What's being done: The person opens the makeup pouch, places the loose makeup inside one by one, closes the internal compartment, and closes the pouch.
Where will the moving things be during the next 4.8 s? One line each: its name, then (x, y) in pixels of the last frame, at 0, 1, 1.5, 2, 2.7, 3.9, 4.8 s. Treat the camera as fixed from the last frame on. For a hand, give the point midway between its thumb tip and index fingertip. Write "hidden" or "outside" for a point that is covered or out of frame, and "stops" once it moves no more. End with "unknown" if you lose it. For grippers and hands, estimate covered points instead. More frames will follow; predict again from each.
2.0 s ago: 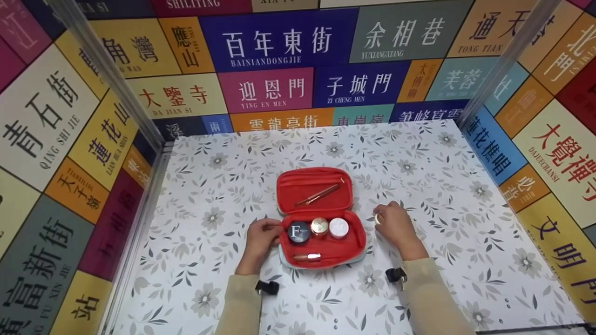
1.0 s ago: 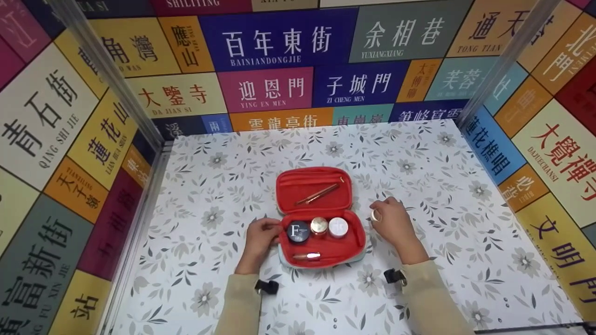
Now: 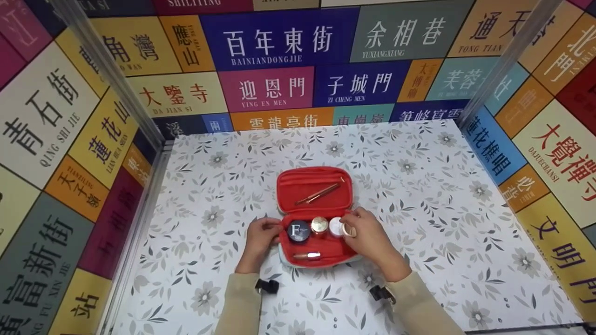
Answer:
round beige compact with gold rim: (349, 228) (332, 247) stops
left hand: (288, 221) (288, 220) (288, 221) (288, 220) (285, 213) (286, 187) (338, 178)
right hand: (349, 224) (335, 240) (333, 243) (332, 244) (344, 222) (354, 172) (357, 174)

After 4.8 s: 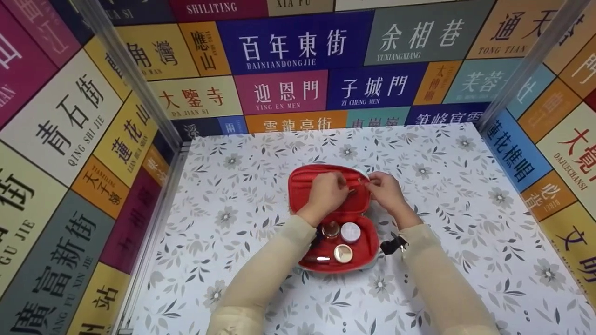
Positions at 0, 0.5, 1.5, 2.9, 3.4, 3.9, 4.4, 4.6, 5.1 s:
left hand: (350, 182) (365, 182) (361, 182) (356, 181) (346, 183) (335, 184) (329, 185) stops

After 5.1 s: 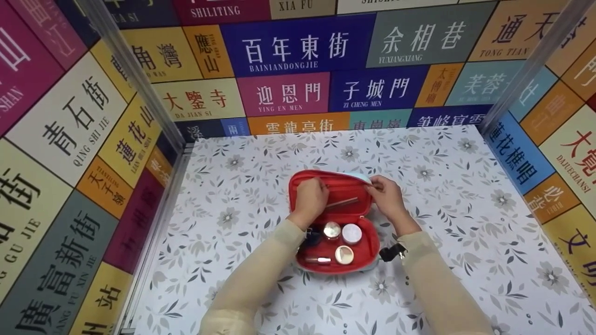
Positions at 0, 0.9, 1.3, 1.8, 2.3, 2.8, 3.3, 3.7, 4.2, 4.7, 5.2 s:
light blue makeup pouch with red lining: (333, 221) (333, 222) (333, 222) (334, 222) (334, 222) (334, 222) (333, 223) (334, 222) (333, 223) (333, 226) (334, 234)
left hand: (327, 186) (318, 186) (313, 187) (308, 187) (304, 186) (299, 185) (296, 185) (297, 185) (299, 179) (301, 181) (302, 205)
right hand: (370, 181) (372, 182) (370, 182) (371, 182) (372, 182) (371, 182) (371, 183) (372, 183) (372, 184) (375, 190) (377, 203)

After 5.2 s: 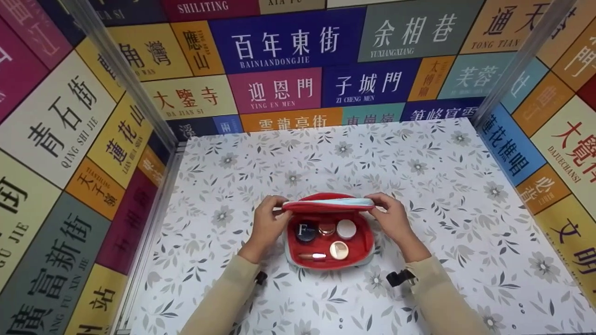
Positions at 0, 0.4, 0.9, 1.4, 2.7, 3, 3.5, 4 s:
left hand: (296, 202) (293, 222) (297, 239) (309, 233) unknown
right hand: (370, 197) (372, 212) (376, 228) (379, 235) (358, 194) (352, 201) (358, 207) (360, 209)

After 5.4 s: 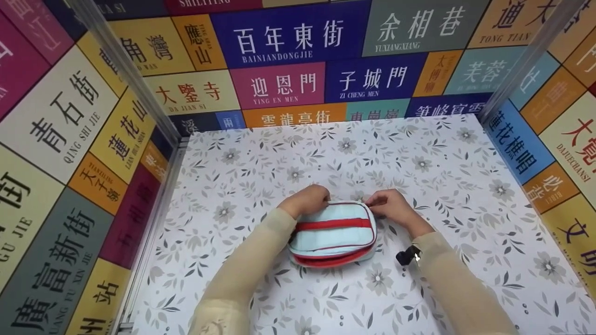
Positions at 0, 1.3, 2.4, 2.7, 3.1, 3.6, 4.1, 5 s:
right hand: (372, 203) (378, 209) (382, 213) (381, 214) (382, 216) (383, 217) (383, 220) (380, 227)

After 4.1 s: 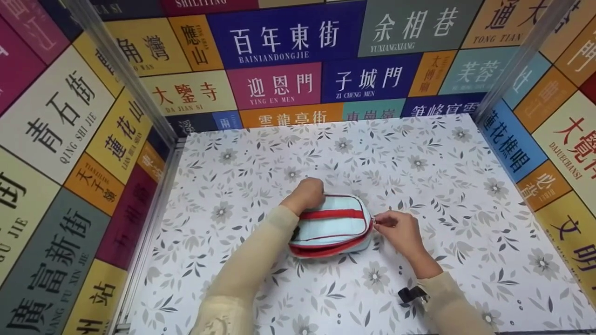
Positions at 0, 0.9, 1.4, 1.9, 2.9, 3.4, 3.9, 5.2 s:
light blue makeup pouch with red lining: (329, 226) (328, 226) (327, 225) (325, 221) (324, 213) stops
left hand: (325, 193) (325, 192) (325, 192) (323, 188) (321, 179) stops
right hand: (380, 218) (377, 225) (373, 230) (368, 229) (361, 221) (356, 223) (353, 224) (343, 228)

